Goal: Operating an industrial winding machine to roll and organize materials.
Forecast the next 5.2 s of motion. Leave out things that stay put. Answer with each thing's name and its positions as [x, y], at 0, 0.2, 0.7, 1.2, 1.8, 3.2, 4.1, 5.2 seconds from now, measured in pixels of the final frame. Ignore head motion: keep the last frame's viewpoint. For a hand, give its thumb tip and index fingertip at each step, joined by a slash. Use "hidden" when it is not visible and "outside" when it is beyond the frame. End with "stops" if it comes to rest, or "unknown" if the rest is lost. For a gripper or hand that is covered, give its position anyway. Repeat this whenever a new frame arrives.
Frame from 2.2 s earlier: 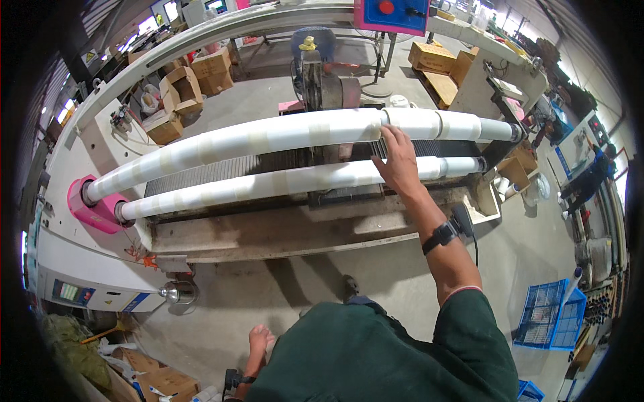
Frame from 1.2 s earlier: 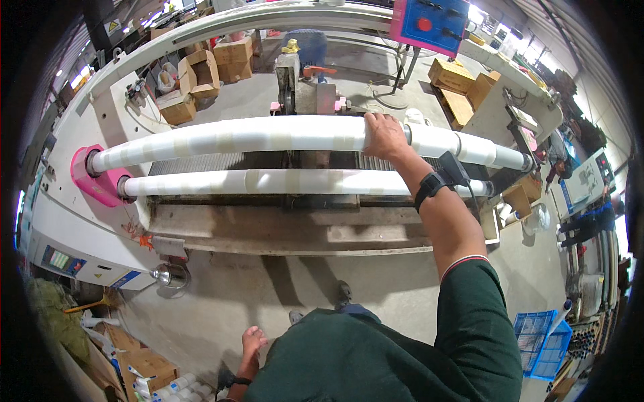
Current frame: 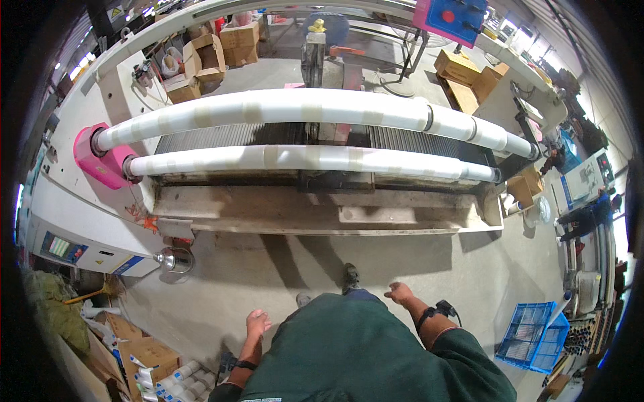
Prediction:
left hand: [265, 314]/[262, 312] [265, 313]/[262, 311] [266, 311]/[263, 308] [265, 309]/[263, 306] [257, 312]/[255, 309] [242, 267]/[239, 266] [247, 267]/[244, 269] [253, 267]/[250, 267]
right hand: [384, 296]/[391, 286] [383, 305]/[388, 299] [375, 291]/[379, 283] [378, 297]/[383, 290] [374, 282]/[380, 270] [449, 34]/[462, 30] [486, 31]/[501, 34] [474, 21]/[488, 10]

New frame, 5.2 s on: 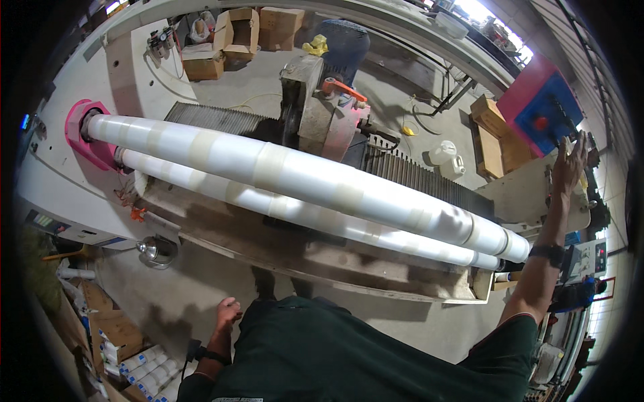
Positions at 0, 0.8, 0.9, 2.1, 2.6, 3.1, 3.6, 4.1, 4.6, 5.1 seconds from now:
thick white roll of material: [297, 176] [307, 158] [307, 158] hidden [302, 158] [301, 159] [299, 158] [298, 157] [286, 156] [282, 157]
left hand: [237, 303]/[233, 299] [184, 291]/[183, 286] [184, 290]/[184, 286] [195, 288]/[195, 283] [198, 292]/[198, 288] [200, 294]/[200, 289] [198, 293]/[199, 288] [199, 295]/[199, 290] [199, 296]/[199, 291] [194, 293]/[195, 288]
right hand: [563, 138]/[582, 132] [411, 231]/[428, 198] [411, 230]/[428, 197] unknown

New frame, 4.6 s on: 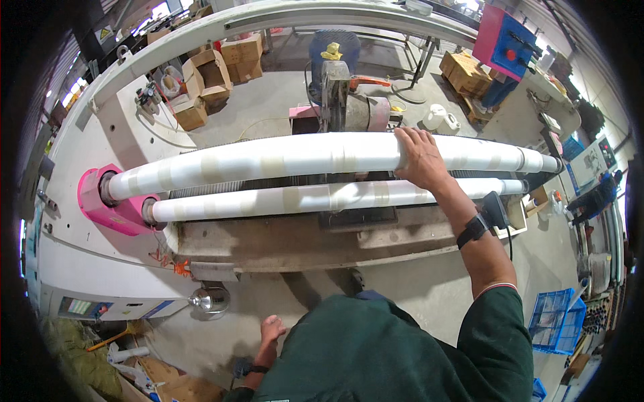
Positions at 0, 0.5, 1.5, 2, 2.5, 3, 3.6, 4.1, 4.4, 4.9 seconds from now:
thick white roll of material: [327, 153] [327, 153] [309, 154] stops
left hand: [279, 320]/[276, 316] [272, 319]/[270, 315] [263, 330]/[261, 334] [264, 321]/[262, 317] [257, 328]/[255, 325] [239, 320]/[237, 317] [251, 311]/[250, 308] [255, 309]/[254, 306] [262, 307]/[259, 305] [310, 299]/[306, 295]
right hand: [403, 166]/[402, 128] [404, 170]/[404, 130] [386, 183]/[390, 147] [368, 298]/[372, 280] [374, 298]/[375, 296] [349, 301]/[354, 292] [382, 279]/[389, 267] [429, 234]/[441, 213] [471, 149]/[488, 126] [499, 76]/[517, 63]

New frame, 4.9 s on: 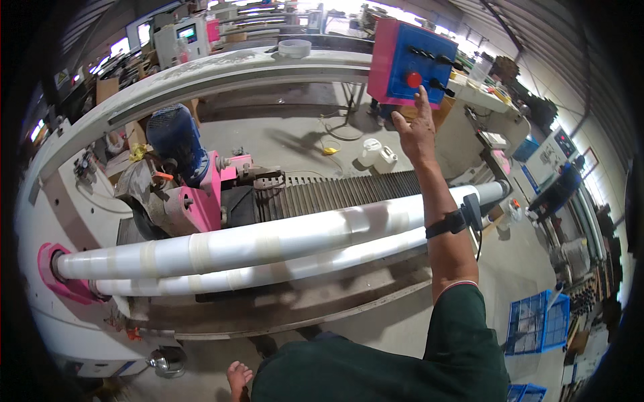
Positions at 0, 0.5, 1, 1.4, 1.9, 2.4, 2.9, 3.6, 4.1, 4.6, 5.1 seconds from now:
thick white roll of material: [257, 243] [257, 243] [257, 243] [257, 243] [257, 243] [257, 243] [257, 243] [215, 225] [233, 196] stops
left hand: [240, 365]/[237, 360] [248, 371]/[244, 371] [245, 366]/[241, 365] [248, 365]/[244, 364] [250, 368]/[246, 367] [249, 366]/[244, 365] [226, 361]/[223, 357] [218, 390]/[217, 386] outside [184, 398]/[183, 393] [189, 400]/[188, 395]
right hand: [396, 114]/[423, 88] [397, 105]/[415, 84] [414, 100]/[422, 87] [454, 90]/[447, 88] [449, 86]/[456, 83] [455, 76]/[463, 64] [289, 254]/[276, 217] [266, 259]/[255, 225] [298, 369]/[293, 350] outside outside

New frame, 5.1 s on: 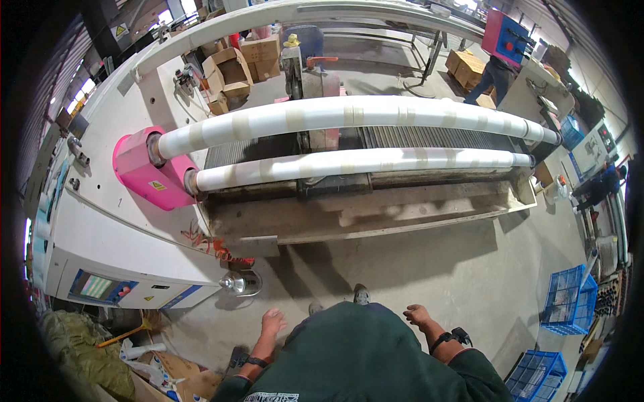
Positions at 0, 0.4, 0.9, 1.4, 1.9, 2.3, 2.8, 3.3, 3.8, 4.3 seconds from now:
left hand: [282, 315]/[278, 310] [278, 318]/[275, 315] [280, 315]/[277, 312] [278, 317]/[275, 314] [278, 320]/[276, 317] [279, 321]/[276, 317] [279, 321]/[277, 318] [269, 323]/[267, 320] [266, 334]/[263, 330] [258, 312]/[257, 308]
right hand: [403, 314]/[406, 310] [399, 309]/[401, 304] [400, 316]/[403, 311] [398, 314]/[400, 308] [396, 314]/[399, 309] [395, 315]/[397, 310] [393, 316]/[396, 310] [385, 335]/[389, 330] [378, 318]/[380, 313] [371, 333]/[375, 328]

